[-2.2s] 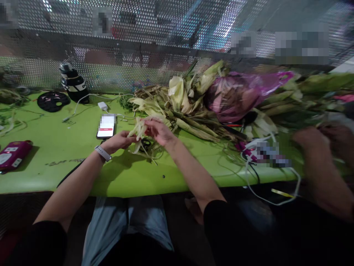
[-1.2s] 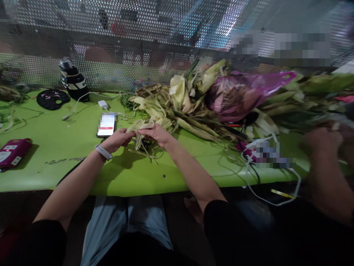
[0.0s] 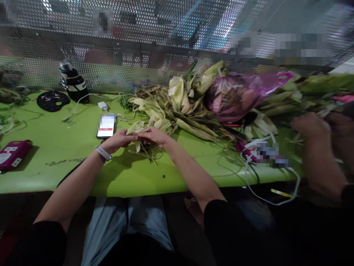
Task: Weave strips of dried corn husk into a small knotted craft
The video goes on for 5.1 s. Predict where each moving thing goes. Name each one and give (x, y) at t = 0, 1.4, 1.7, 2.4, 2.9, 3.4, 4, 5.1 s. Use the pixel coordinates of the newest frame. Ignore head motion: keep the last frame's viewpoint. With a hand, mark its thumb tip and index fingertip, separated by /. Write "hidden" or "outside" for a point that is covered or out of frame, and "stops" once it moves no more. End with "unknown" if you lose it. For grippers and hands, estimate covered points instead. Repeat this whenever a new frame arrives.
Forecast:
pale corn husk piece: (136, 134) (139, 130) (137, 129) (136, 134) (136, 130) (135, 127) (132, 127) (133, 129)
left hand: (139, 140)/(136, 139) (136, 130)/(129, 138) (134, 130)/(131, 135) (134, 130)/(129, 135) (137, 138)/(133, 138) (134, 132)/(132, 133) (129, 126)/(127, 128) (132, 128)/(132, 132)
right hand: (135, 136)/(137, 137) (135, 134)/(140, 128) (135, 133)/(143, 124) (136, 134)/(138, 131) (136, 135)/(139, 130) (144, 123)/(145, 123) (134, 133)/(137, 131) (132, 136)/(135, 132)

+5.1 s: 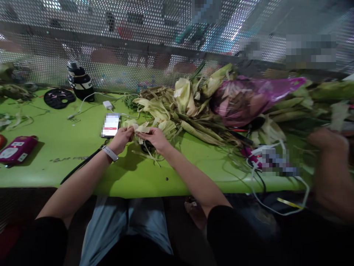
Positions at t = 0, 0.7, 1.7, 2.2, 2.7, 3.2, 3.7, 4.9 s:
left hand: (137, 128)/(136, 132) (130, 119)/(127, 125) (135, 129)/(135, 126) (134, 125)/(132, 125) (137, 131)/(136, 132) (137, 130)/(134, 134) (137, 130)/(134, 131) (135, 126)/(135, 129)
right hand: (137, 136)/(139, 132) (142, 132)/(142, 130) (141, 133)/(142, 130) (144, 131)/(145, 128) (137, 137)/(137, 132) (137, 136)/(137, 131) (138, 134)/(139, 130) (174, 110)/(175, 112)

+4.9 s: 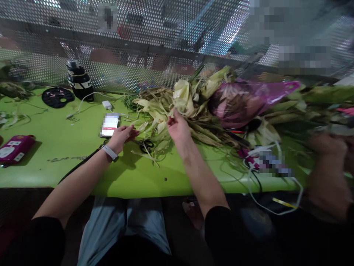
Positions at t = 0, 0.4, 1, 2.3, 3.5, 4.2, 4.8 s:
pale corn husk piece: (142, 128) (140, 129) (140, 130) (140, 130) (132, 141) (136, 128) (125, 126)
left hand: (134, 126)/(135, 129) (138, 130)/(140, 133) (137, 130)/(138, 131) (138, 130)/(138, 131) (131, 144)/(131, 144) (140, 126)/(141, 129) (127, 116)/(130, 119)

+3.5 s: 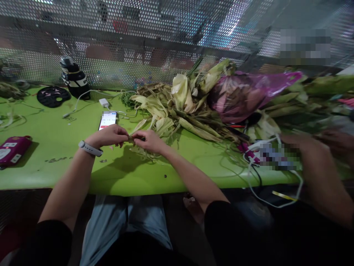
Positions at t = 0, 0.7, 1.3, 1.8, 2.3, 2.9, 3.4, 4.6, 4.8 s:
pale corn husk piece: (131, 139) (134, 125) (122, 124) (135, 119) (140, 128) (146, 126) (148, 123) (124, 121) (126, 126)
left hand: (130, 142)/(129, 142) (137, 123)/(139, 126) (124, 114)/(127, 116) (138, 123)/(137, 130) (145, 130)/(143, 137) (145, 135)/(149, 140) (140, 131)/(145, 136) (122, 113)/(123, 114) (126, 118)/(127, 119)
right hand: (134, 142)/(131, 141) (134, 131)/(134, 130) (128, 146)/(127, 146) (138, 125)/(135, 126) (143, 121)/(141, 121) (156, 112)/(154, 113) (157, 111)/(155, 111) (143, 144)/(140, 139) (141, 137)/(142, 136)

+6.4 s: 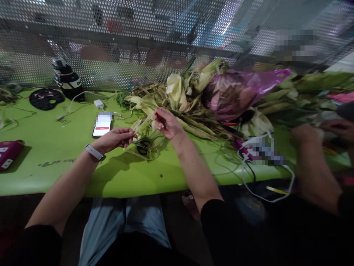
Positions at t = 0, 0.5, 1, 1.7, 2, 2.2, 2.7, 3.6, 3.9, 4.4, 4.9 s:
pale corn husk piece: (142, 129) (138, 133) (131, 122) (139, 123) (131, 130) (133, 127) (132, 127) (137, 126) (136, 128) (142, 134) (140, 129)
thin corn husk strip: (149, 118) (136, 127) (130, 128) (134, 131) (131, 136) (132, 141) (132, 141) (137, 137) (137, 142) (137, 125) (138, 123)
left hand: (134, 135)/(134, 139) (134, 132)/(134, 135) (127, 125)/(128, 125) (133, 130)/(133, 131) (130, 129)/(131, 131) (129, 128)/(128, 132) (129, 128)/(128, 132) (137, 132)/(138, 134) (137, 134)/(137, 136) (141, 142)/(145, 142) (136, 131)/(138, 132)
right hand: (157, 108)/(157, 114) (138, 123)/(137, 120) (133, 128)/(130, 122) (130, 129)/(127, 126) (130, 133)/(131, 137) (132, 132)/(134, 136) (134, 130)/(135, 131) (138, 121)/(140, 126) (137, 124)/(137, 129) (138, 130)/(141, 134) (143, 122)/(143, 122)

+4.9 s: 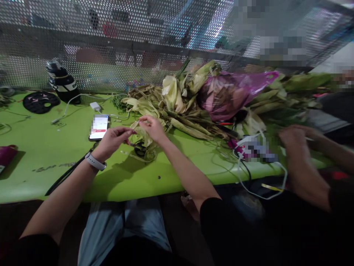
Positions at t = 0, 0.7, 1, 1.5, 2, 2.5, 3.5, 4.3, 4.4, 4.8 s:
pale corn husk piece: (137, 132) (127, 131) (126, 129) (129, 131) (128, 133) (129, 131) (138, 132) (132, 129) (132, 131) (135, 132)
thin corn husk strip: (134, 125) (129, 134) (127, 134) (129, 134) (129, 135) (130, 133) (138, 130) stops
left hand: (133, 134)/(135, 134) (127, 127)/(128, 127) (127, 126)/(127, 126) (130, 128)/(130, 128) (129, 128)/(129, 128) (129, 128)/(129, 129) (137, 137)/(138, 130) (131, 130)/(129, 130) (131, 130)/(129, 130) (134, 135)/(132, 134)
right hand: (140, 125)/(140, 125) (129, 133)/(129, 133) (133, 131)/(131, 125) (127, 135)/(127, 136) (129, 136)/(130, 139) (128, 135)/(131, 137) (138, 124)/(140, 129) (134, 128)/(136, 129) (132, 132)/(135, 133) (136, 127)/(138, 130)

